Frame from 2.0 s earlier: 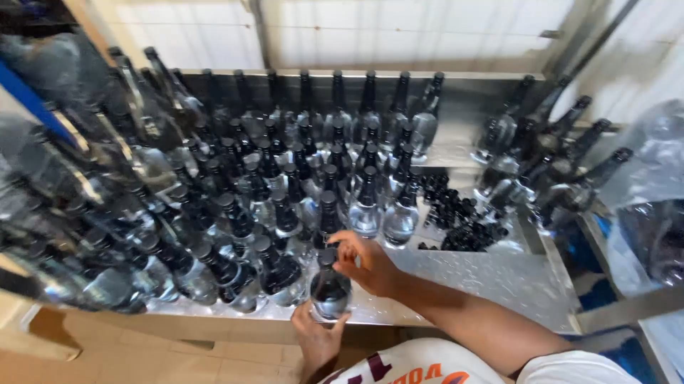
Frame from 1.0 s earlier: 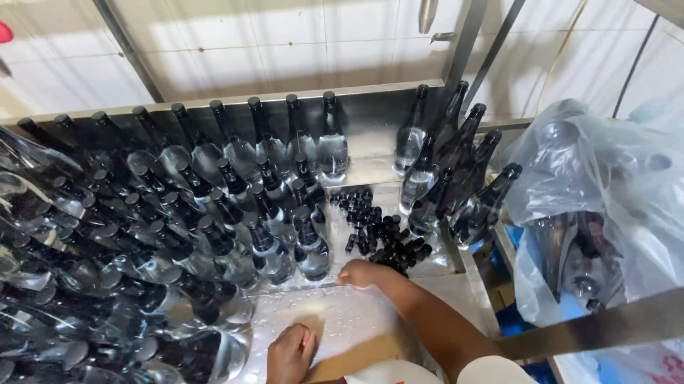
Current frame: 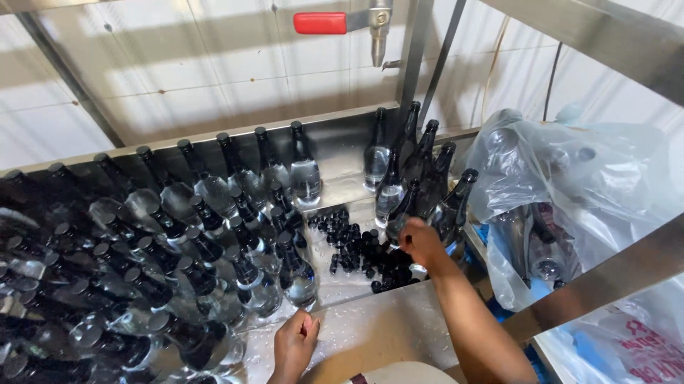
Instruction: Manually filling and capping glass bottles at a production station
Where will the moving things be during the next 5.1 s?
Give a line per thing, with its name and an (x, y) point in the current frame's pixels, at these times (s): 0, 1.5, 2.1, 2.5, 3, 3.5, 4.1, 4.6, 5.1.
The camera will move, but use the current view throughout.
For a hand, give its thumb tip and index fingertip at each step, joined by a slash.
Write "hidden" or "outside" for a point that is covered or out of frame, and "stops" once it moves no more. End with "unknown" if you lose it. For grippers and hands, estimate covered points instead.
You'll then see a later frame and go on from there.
glass bottle: (403, 214) (335, 319) (329, 337) (334, 331) (276, 320) (262, 313) stops
glass bottle: (451, 211) (451, 211) (451, 211) (451, 211) (451, 211) (451, 211) (451, 211) (452, 211) (390, 274)
left hand: (316, 320)/(305, 333) (285, 328)/(285, 319) (270, 336)/(285, 333) (322, 383)/(303, 331) (321, 360)/(328, 346) (311, 349)/(303, 333) (330, 334)/(335, 327) (340, 329)/(346, 321) (323, 313)/(344, 316)
right hand: (404, 242)/(399, 244) (404, 277)/(397, 271) (397, 316)/(393, 290) (387, 276)/(400, 298) (251, 294)/(262, 292) (349, 250)/(344, 256) (392, 224)/(398, 222) (459, 163)/(467, 161) (431, 241)/(429, 236)

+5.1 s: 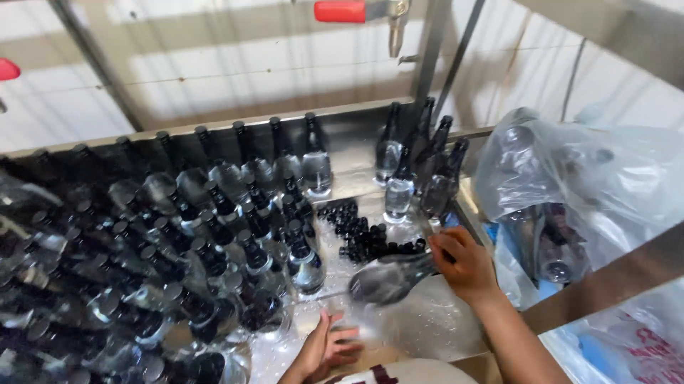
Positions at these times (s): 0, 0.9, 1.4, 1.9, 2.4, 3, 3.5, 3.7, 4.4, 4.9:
glass bottle: (390, 277) (332, 354) (315, 376) outside (269, 364) (258, 369) (258, 369) (258, 369) (258, 369) hidden
glass bottle: (400, 192) (400, 192) (400, 192) (400, 192) (400, 192) (400, 192) (400, 192) (399, 193) (370, 220) (351, 296)
left hand: (322, 311)/(343, 315) (281, 382)/(282, 367) outside outside outside (259, 311)/(232, 299) (280, 300)/(243, 270) (281, 296)/(242, 266) (314, 280)/(294, 260) (340, 363)/(311, 292)
right hand: (434, 246)/(432, 241) (405, 292)/(390, 283) (381, 295)/(392, 323) (306, 348)/(309, 353) outside/(300, 361) (343, 267)/(327, 263) (391, 163)/(391, 161) (402, 153)/(402, 143) (413, 183)/(411, 171) (437, 228)/(403, 239)

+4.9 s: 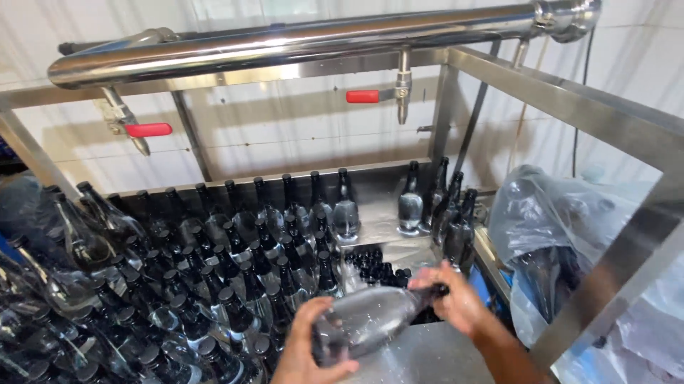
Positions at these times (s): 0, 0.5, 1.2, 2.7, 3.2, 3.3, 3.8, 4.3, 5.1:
glass bottle: (369, 320) (342, 328) (371, 365) (322, 316) (322, 316) (322, 316) hidden hidden hidden
glass bottle: (410, 206) (410, 206) (410, 206) (410, 206) (410, 205) (409, 204) (391, 227) (373, 318) (328, 342)
left hand: (354, 365)/(332, 301) (297, 339)/(289, 314) outside/(336, 355) (308, 316)/(291, 284) (303, 326)/(288, 293) (305, 326)/(289, 288) (318, 298)/(304, 271) (362, 349)/(311, 299) outside/(261, 333)
right hand: (445, 262)/(417, 273) (458, 273)/(442, 277) (416, 277)/(409, 302) (361, 276)/(362, 274) (406, 169)/(407, 163) (407, 171)/(407, 174) (409, 198)/(417, 204) (437, 284)/(429, 258) (424, 274)/(418, 266)

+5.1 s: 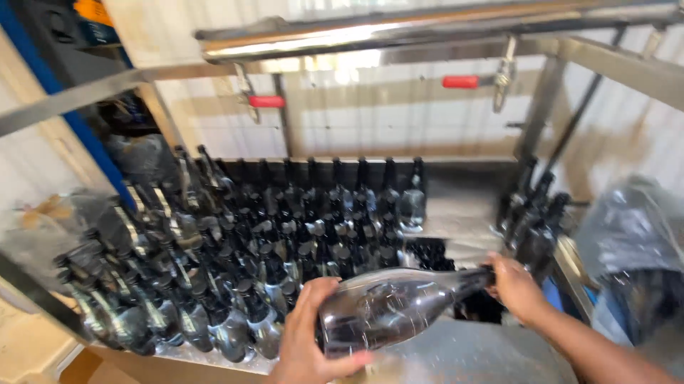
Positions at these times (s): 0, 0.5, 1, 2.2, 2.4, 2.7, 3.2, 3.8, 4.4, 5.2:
glass bottle: (390, 307) (435, 340) (398, 322) hidden hidden hidden hidden hidden hidden hidden
glass bottle: (540, 243) (540, 243) (540, 243) (540, 243) (540, 243) (540, 243) (540, 243) (536, 241) (483, 229) (397, 272)
left hand: (370, 358)/(338, 281) (393, 361)/(390, 296) (397, 300)/(392, 265) (406, 316)/(410, 289) (410, 333)/(415, 284) (423, 300)/(415, 274) (426, 307)/(419, 276) (441, 294)/(429, 270) (399, 247)/(393, 233) (354, 242)/(354, 237)
right hand: (490, 273)/(484, 264) (433, 309)/(434, 299) (377, 311)/(366, 286) (438, 273)/(430, 269) (459, 278)/(453, 275) (486, 286)/(481, 292) (461, 285)/(456, 290) (553, 200)/(559, 197) (518, 199)/(519, 191) (531, 295)/(522, 282)

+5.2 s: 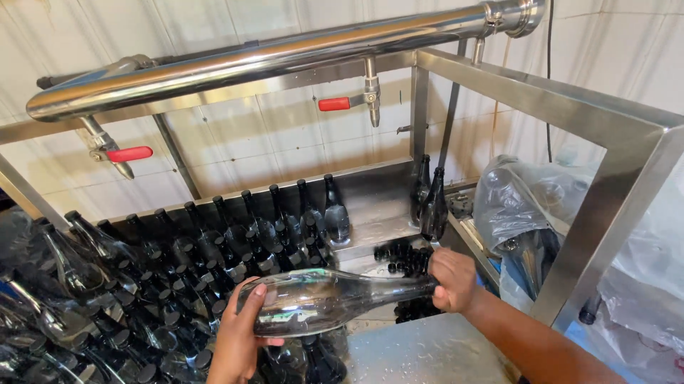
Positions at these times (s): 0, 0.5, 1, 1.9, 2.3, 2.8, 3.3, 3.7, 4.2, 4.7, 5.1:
glass bottle: (315, 301) (365, 351) (380, 277) (346, 250) stops
glass bottle: (434, 211) (434, 211) (434, 211) (434, 211) (434, 211) (434, 211) (434, 212) (431, 217) (396, 240) (349, 324) (312, 306)
black bottle cap: hidden hidden hidden hidden (370, 280) hidden hidden hidden hidden hidden (427, 267)
right hand: (434, 287)/(429, 275) (400, 289)/(410, 306) (396, 262)/(384, 247) (382, 269)/(372, 261) (377, 278)/(367, 265) (395, 228)/(393, 224) (440, 176)/(439, 178) (435, 184)/(433, 183) (418, 202)/(412, 192) (413, 272)/(396, 287) (429, 250)/(441, 283)

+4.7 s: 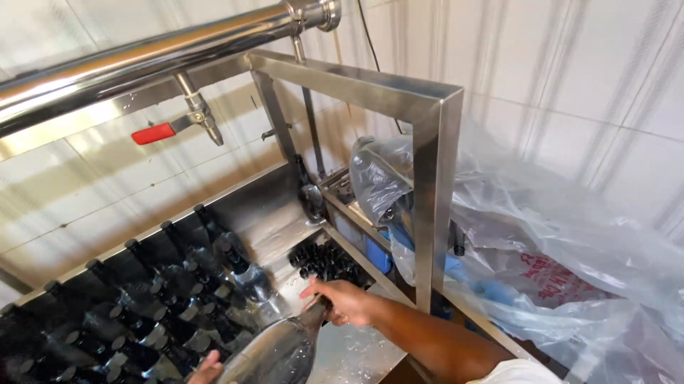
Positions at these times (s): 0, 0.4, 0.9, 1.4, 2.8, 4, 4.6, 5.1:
glass bottle: (273, 354) (208, 370) (219, 370) (288, 361) (276, 367) (252, 293) stops
black bottle cap: hidden (318, 271) (318, 283) (316, 283) (299, 259) (231, 266) stops
left hand: (220, 361)/(220, 355) outside outside outside unknown
right hand: (311, 279)/(301, 299) (312, 256)/(336, 281) (329, 292)/(320, 275) (301, 273)/(307, 292) (286, 252)/(296, 263) (270, 304)/(277, 283) (305, 225)/(303, 227) (300, 158)/(297, 154)

